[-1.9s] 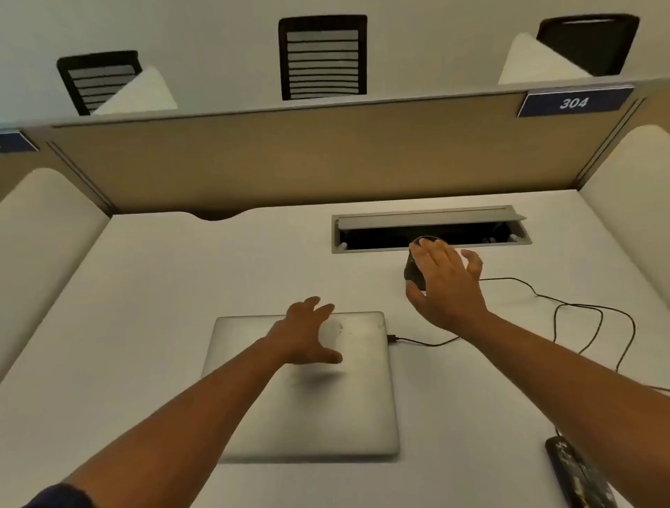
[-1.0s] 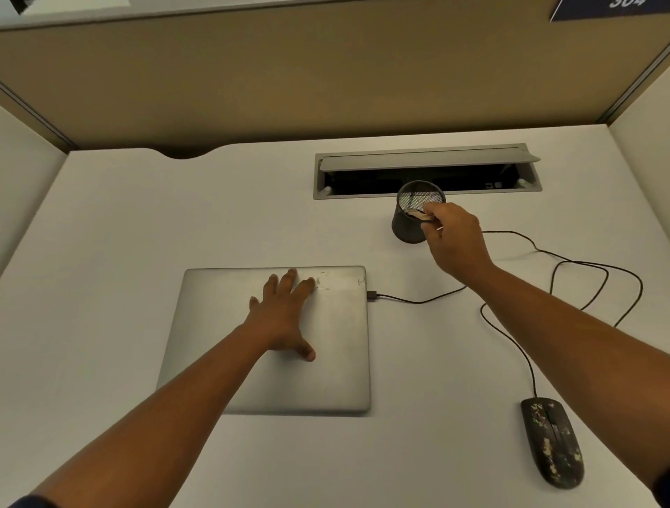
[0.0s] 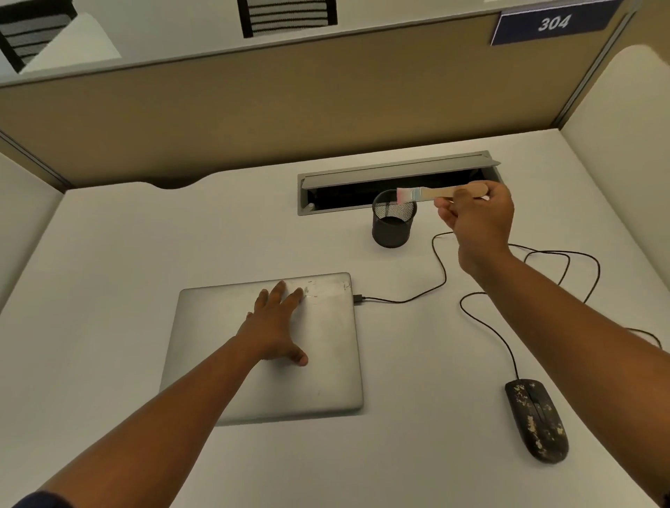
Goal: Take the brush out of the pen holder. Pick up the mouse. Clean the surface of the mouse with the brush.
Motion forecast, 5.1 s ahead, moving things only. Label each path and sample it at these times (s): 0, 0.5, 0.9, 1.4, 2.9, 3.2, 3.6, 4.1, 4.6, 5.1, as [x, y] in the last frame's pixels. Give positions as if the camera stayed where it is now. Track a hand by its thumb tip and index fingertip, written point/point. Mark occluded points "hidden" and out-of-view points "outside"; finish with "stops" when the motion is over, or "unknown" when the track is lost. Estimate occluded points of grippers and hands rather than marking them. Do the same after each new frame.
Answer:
small wooden brush with pink bristles: [441, 193] [550, 322] outside outside outside outside outside outside outside outside
black wired computer mouse: [537, 420] [537, 420] [537, 420] [537, 420] outside outside outside outside outside outside
left hand: [307, 361]/[297, 287] [356, 377]/[364, 324] [498, 482]/[486, 367] [572, 495]/[511, 362] outside outside outside outside outside outside
right hand: [465, 190]/[473, 186] [566, 330]/[571, 328] outside outside outside outside outside outside outside outside

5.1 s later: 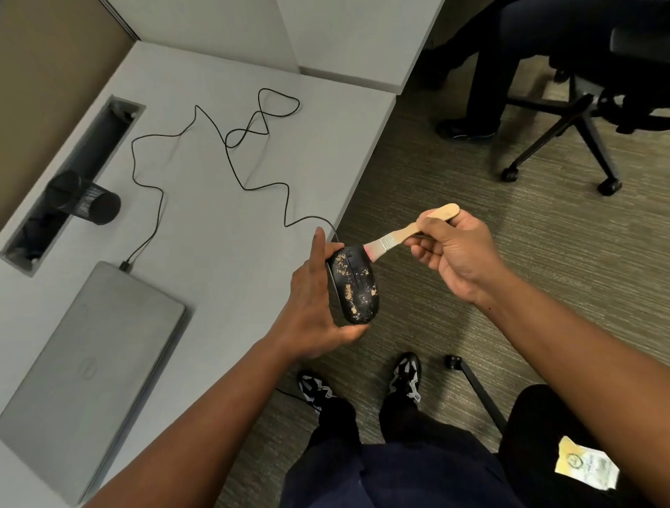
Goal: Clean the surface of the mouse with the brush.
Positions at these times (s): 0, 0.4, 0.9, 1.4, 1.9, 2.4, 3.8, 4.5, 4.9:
small wooden brush with pink bristles: [411, 229] [413, 230] [410, 242] [424, 242] [416, 256] [419, 254] [427, 249] [396, 276] [395, 271]
left hand: [368, 325]/[319, 226] [373, 327]/[324, 227] [376, 328]/[326, 227] [378, 333]/[325, 232] [377, 328]/[327, 230] [375, 322]/[322, 229] [372, 317]/[305, 225] [382, 315]/[305, 223] [382, 318]/[310, 228]
right hand: [419, 222]/[418, 218] [420, 223]/[420, 219] [419, 236]/[420, 228] [431, 236]/[433, 230] [424, 251]/[424, 243] [427, 248]/[429, 240] [435, 238]/[433, 236] [390, 269]/[382, 267] [389, 267]/[380, 264]

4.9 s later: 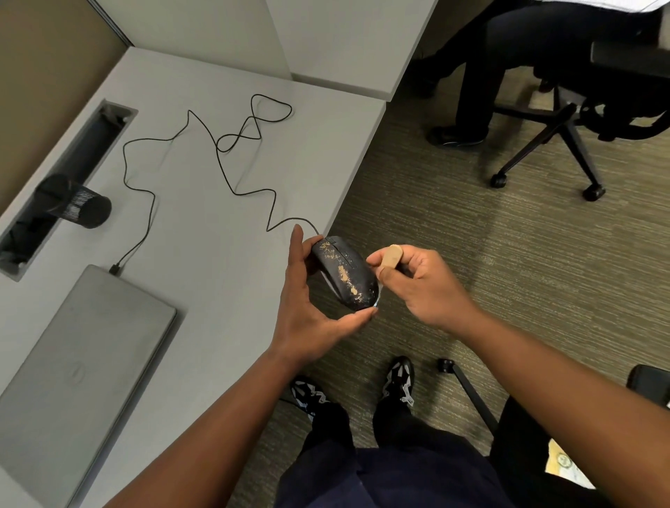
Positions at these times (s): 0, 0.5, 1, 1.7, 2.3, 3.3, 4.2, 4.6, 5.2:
small wooden brush with pink bristles: [385, 271] [387, 271] [387, 270] [387, 275] [391, 275] [409, 259] [415, 215] [410, 224] [425, 218]
black wired computer mouse: [347, 272] [348, 270] [350, 269] [353, 269] [355, 268] [351, 266] [349, 266] [346, 261] [335, 253]
left hand: [373, 318]/[302, 229] [377, 322]/[324, 236] [380, 320]/[327, 233] [370, 322]/[331, 229] [375, 317]/[337, 230] [375, 317]/[315, 216] [371, 315]/[317, 221] [365, 308]/[312, 220] [360, 297]/[304, 215]
right hand: [379, 268]/[370, 265] [382, 268]/[373, 263] [383, 268]/[372, 263] [385, 269]/[374, 263] [386, 271]/[375, 263] [410, 253]/[403, 242] [425, 212]/[426, 201] [419, 225]/[417, 215] [435, 215]/[433, 205]

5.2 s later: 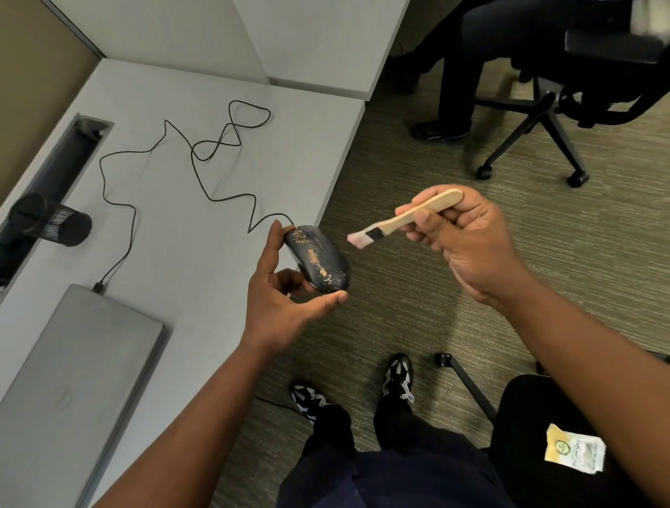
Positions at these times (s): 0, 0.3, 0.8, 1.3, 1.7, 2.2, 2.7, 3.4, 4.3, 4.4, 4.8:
small wooden brush with pink bristles: [404, 219] [369, 215] [395, 246] [379, 229] [371, 244] [374, 250] [389, 244] [360, 267] [378, 245] [369, 246] [366, 253]
black wired computer mouse: [317, 259] [328, 262] [319, 263] [320, 261] [317, 257] [316, 263] [322, 268] stops
left hand: [345, 302]/[284, 221] [354, 311]/[298, 220] [348, 308]/[290, 222] [346, 304]/[288, 218] [344, 300]/[290, 220] [345, 305]/[291, 228] [348, 308]/[294, 227] [348, 307]/[302, 235] stops
right hand: [414, 215]/[411, 205] [377, 219]/[369, 209] [404, 240]/[393, 232] [386, 232]/[377, 225] [384, 236]/[377, 225] [383, 239]/[378, 231] [400, 235]/[395, 225] [362, 263]/[355, 260] [382, 240]/[377, 232] [372, 245]/[365, 235] [372, 245]/[365, 238]

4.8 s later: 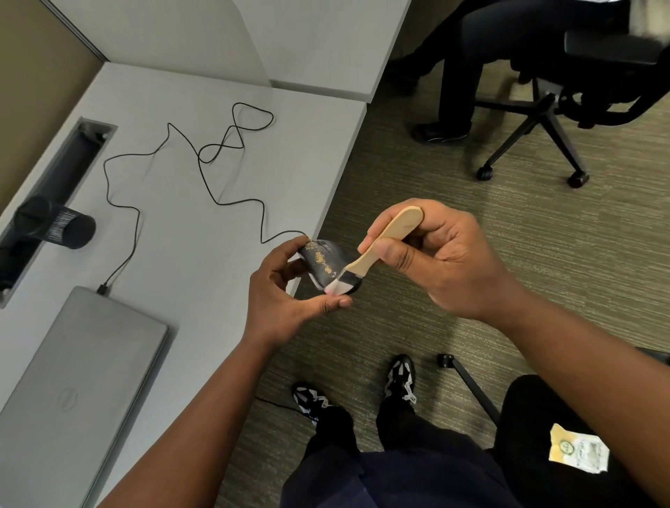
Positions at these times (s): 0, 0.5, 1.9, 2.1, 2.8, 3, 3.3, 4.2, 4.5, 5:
small wooden brush with pink bristles: [373, 252] [402, 226] [414, 210] [395, 217] [409, 212] [399, 224] [395, 213] [414, 217] [420, 214] [391, 237]
black wired computer mouse: [329, 266] [326, 261] [323, 251] [329, 255] [329, 255] [329, 257] [327, 261] [330, 259] [328, 259] [332, 263]
left hand: [347, 295]/[308, 239] [342, 290]/[303, 235] [339, 275]/[301, 228] [347, 289]/[304, 225] [349, 293]/[303, 221] [348, 299]/[305, 220] [348, 304]/[304, 220] [352, 304]/[303, 217] [350, 305]/[301, 219] [356, 307]/[307, 221]
right hand: [379, 245]/[372, 238] [407, 217]/[401, 207] [424, 196]/[420, 189] [414, 198]/[407, 192] [423, 201]/[419, 194] [413, 207]/[410, 201] [409, 197]/[405, 190] [419, 206]/[417, 203] [427, 200]/[430, 200] [397, 226]/[408, 210]

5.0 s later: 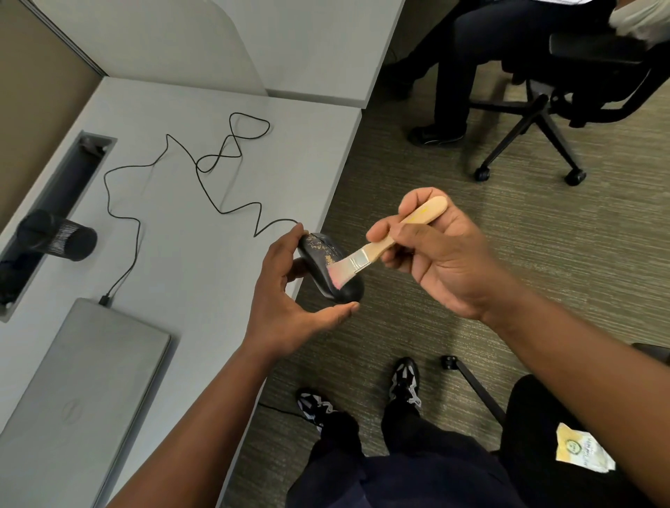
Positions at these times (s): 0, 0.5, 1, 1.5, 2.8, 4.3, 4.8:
small wooden brush with pink bristles: [387, 241] [405, 227] [380, 239] [392, 228] [389, 253] [371, 256] [361, 291]
black wired computer mouse: [331, 268] [328, 269] [331, 272] [329, 273] [334, 278] [328, 286] [325, 286]
left hand: [355, 311]/[305, 227] [353, 312]/[299, 230] [354, 316]/[302, 232] [354, 317]/[301, 233] [357, 322]/[304, 238] [354, 330]/[276, 220] [349, 328]/[271, 217]
right hand: [393, 229]/[403, 214] [412, 221]/[416, 207] [386, 230]/[394, 217] [400, 224]/[408, 209] [394, 244]/[399, 236] [366, 251]/[365, 259] [367, 296]/[358, 297]

